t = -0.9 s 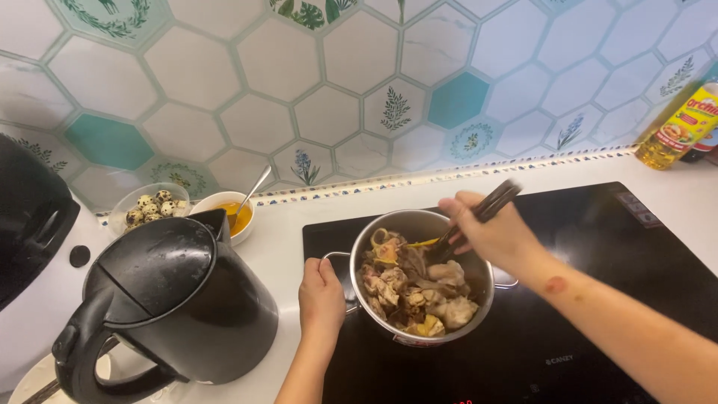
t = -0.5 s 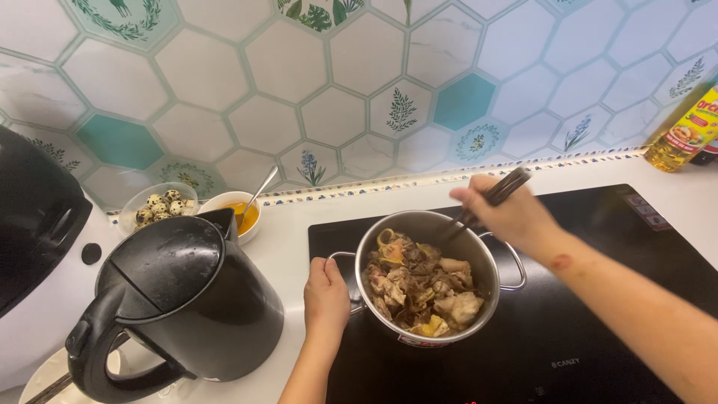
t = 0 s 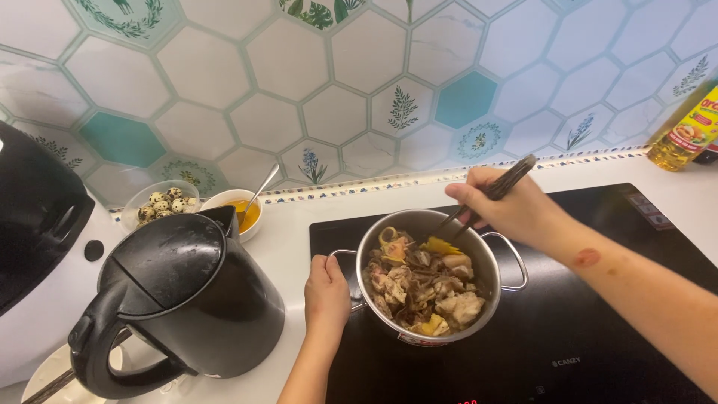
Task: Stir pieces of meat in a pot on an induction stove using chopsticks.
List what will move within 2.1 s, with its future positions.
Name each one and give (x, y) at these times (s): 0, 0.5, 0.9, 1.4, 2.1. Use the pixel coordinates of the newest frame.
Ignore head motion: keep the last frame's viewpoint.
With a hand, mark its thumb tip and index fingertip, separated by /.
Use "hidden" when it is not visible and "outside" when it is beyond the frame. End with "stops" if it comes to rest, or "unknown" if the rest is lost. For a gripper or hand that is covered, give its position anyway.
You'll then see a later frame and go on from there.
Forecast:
pair of dark wooden chopsticks: (482, 202) (527, 205) (519, 234) (541, 254) (561, 234)
right hand: (452, 189)/(464, 209) (484, 192)/(513, 217) (483, 204)/(508, 235) (523, 226)/(527, 255) (550, 205)/(560, 220)

